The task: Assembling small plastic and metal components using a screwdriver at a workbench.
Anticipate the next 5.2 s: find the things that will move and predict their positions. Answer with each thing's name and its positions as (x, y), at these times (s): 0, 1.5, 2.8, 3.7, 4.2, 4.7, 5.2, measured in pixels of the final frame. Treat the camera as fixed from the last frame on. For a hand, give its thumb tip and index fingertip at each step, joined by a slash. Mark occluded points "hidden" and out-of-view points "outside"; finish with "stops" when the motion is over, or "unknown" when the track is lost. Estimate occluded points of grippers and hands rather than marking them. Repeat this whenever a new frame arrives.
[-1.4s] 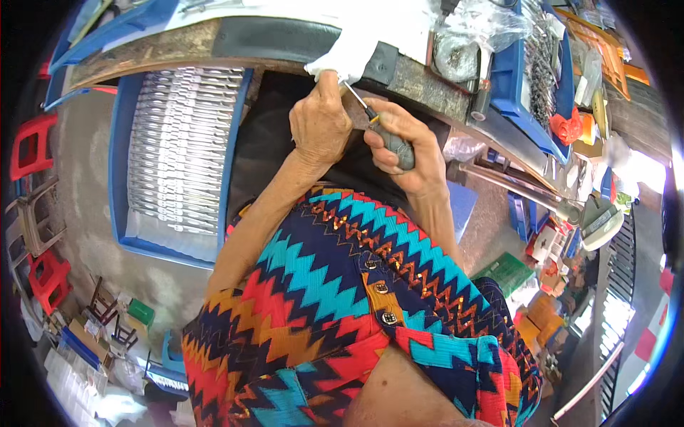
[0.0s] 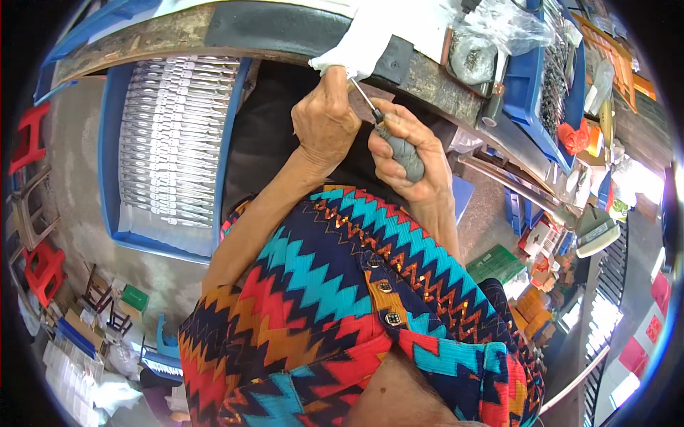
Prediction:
gray-handled screwdriver: (390, 136) (354, 141) (349, 129) (350, 135) stops
slim metal part with white plastic tip: (347, 77) (276, 97) (137, 205) (134, 206) (135, 208) (130, 204) (130, 201)
left hand: (343, 88)/(342, 81) (289, 107)/(274, 93) (148, 210)/(144, 207) (148, 213)/(143, 216) (147, 216)/(144, 216) (147, 211)/(145, 210) (143, 209)/(143, 209)
right hand: (391, 121)/(374, 105) (350, 147)/(345, 133) (349, 135)/(344, 124) stops

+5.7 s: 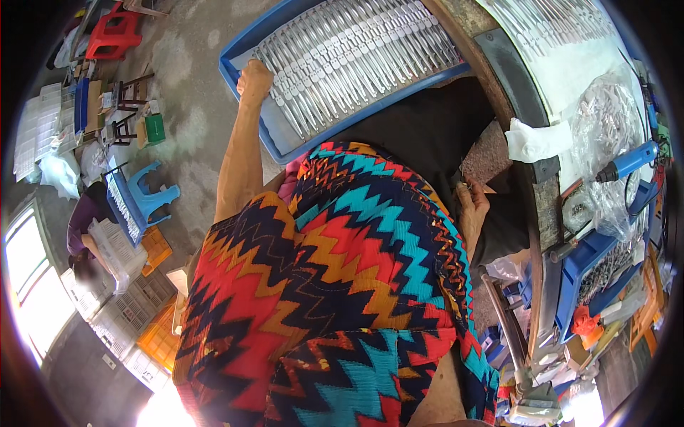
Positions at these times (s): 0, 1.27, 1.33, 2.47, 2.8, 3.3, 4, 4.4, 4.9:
gray-handled screwdriver: (463, 186) (381, 200) (385, 199) (441, 187) (457, 184) (456, 183) (455, 183) (456, 185) (460, 192)
slim metal part with white plastic tip: hidden hidden hidden hidden hidden hidden hidden (525, 25) (556, 56)
left hand: (262, 71)/(258, 72) (266, 46)/(266, 36) (294, 46)/(297, 32) (429, 144)/(430, 142) (437, 124)/(443, 125) (534, 30)/(540, 26) (516, 31)/(522, 22) (521, 28)/(525, 25) (548, 53)/(559, 50)
right hand: (461, 185)/(463, 176) (461, 184)/(463, 175) (464, 185)/(465, 177) (455, 186)/(457, 177) (452, 185)/(454, 176) (452, 184)/(453, 175) (450, 184)/(452, 175) (451, 187)/(453, 178) (454, 197)/(456, 184)

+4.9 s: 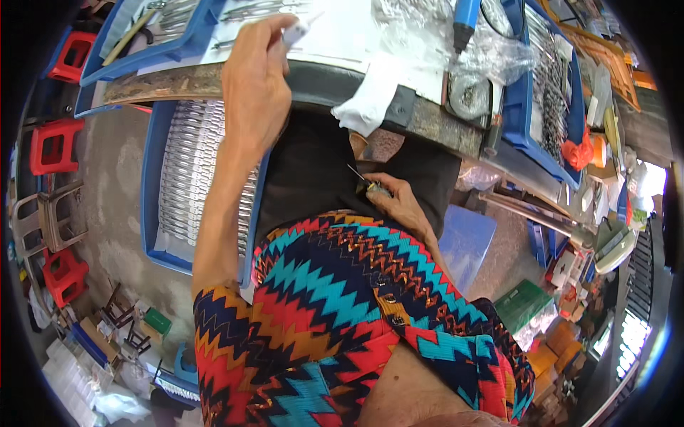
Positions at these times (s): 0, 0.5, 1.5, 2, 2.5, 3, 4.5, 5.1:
gray-handled screwdriver: (373, 187) (383, 192) (396, 164) (398, 163) (389, 151) (398, 168) (398, 173) (388, 162)
slim metal part with white plastic tip: (293, 34) (358, 129) (359, 126) (362, 126) (365, 128) (364, 128) (360, 124) (356, 121)
left hand: (284, 43)/(290, 24) (362, 132)/(368, 129) (361, 129)/(363, 135) (363, 129)/(362, 127) (365, 137)/(360, 128) (366, 136)/(360, 130) (360, 129)/(359, 117) (359, 123)/(357, 117)
right hand: (371, 196)/(366, 183) (378, 202)/(376, 189) (392, 176)/(393, 155) (394, 175)/(395, 155) (402, 182)/(391, 151) (395, 174)/(394, 151) (400, 160)/(385, 153) (387, 165)/(379, 150)

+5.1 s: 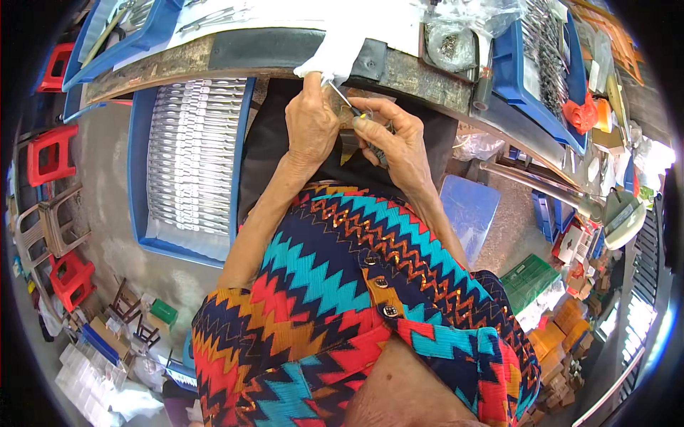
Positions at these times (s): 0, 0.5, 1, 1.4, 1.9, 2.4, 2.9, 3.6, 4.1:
gray-handled screwdriver: (362, 120) (362, 118) (352, 108) (366, 121) (370, 127) (356, 114) (347, 103) (363, 126) (366, 128)
left hand: (329, 83)/(327, 77) (328, 84)/(327, 79) (338, 93)/(326, 83) (334, 96)/(328, 86) (331, 92)/(328, 86) (333, 92)/(325, 82) (335, 93)/(327, 86) (330, 100)/(328, 88) (335, 94)/(329, 87)

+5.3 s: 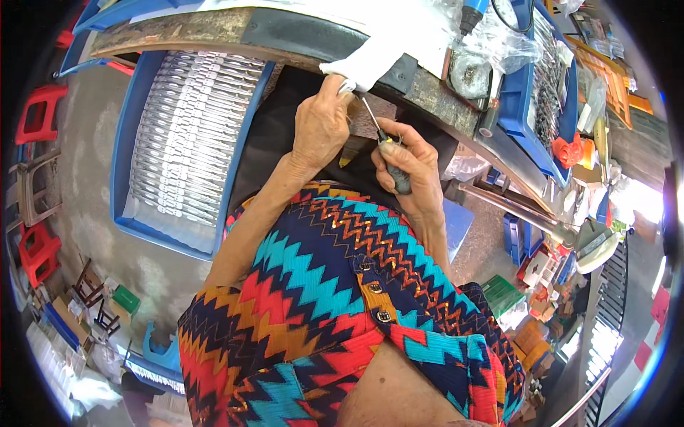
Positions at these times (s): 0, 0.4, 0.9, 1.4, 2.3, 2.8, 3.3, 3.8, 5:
gray-handled screwdriver: (387, 145) (395, 140) (385, 94) (390, 99) (388, 167) (375, 157) stops
slim metal part with white plastic tip: (346, 88) (356, 80) (354, 82) (292, 92) (283, 101) (259, 107) (178, 145) (168, 201) (190, 217)
left hand: (347, 92)/(346, 84) (359, 84)/(362, 90) (359, 86)/(361, 91) (299, 97)/(305, 94) (287, 106)/(296, 105) (264, 110)/(272, 108) (184, 142)/(189, 138) (156, 193)/(153, 192) (177, 213)/(165, 204)
right hand: (387, 144)/(378, 124) (391, 141)/(387, 120) (386, 103)/(381, 84) (387, 101)/(385, 82) (383, 171)/(377, 158) (375, 160)/(365, 148) (376, 153)/(363, 141) (376, 149)/(362, 137) (372, 150)/(361, 138)

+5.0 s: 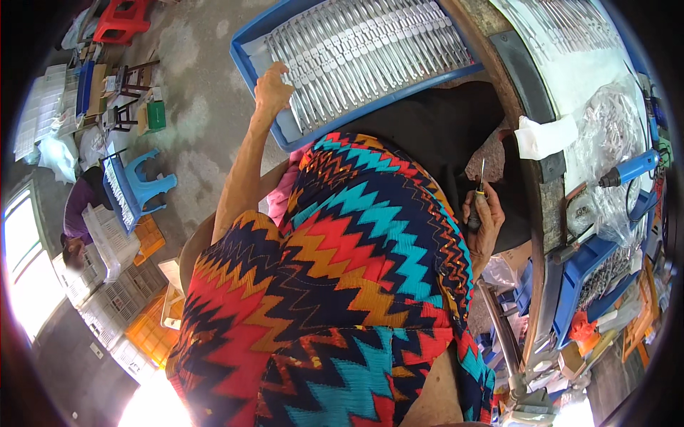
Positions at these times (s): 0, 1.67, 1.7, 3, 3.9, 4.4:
gray-handled screwdriver: (478, 196) hidden hidden (470, 191) (473, 208) (489, 218)
slim metal part with white plastic tip: hidden hidden hidden hidden (554, 62) (523, 149)
left hand: (288, 88)/(285, 72) (273, 92)/(276, 82) (273, 92)/(276, 81) (527, 32)/(537, 28) (550, 60)/(556, 52) (521, 153)/(522, 155)

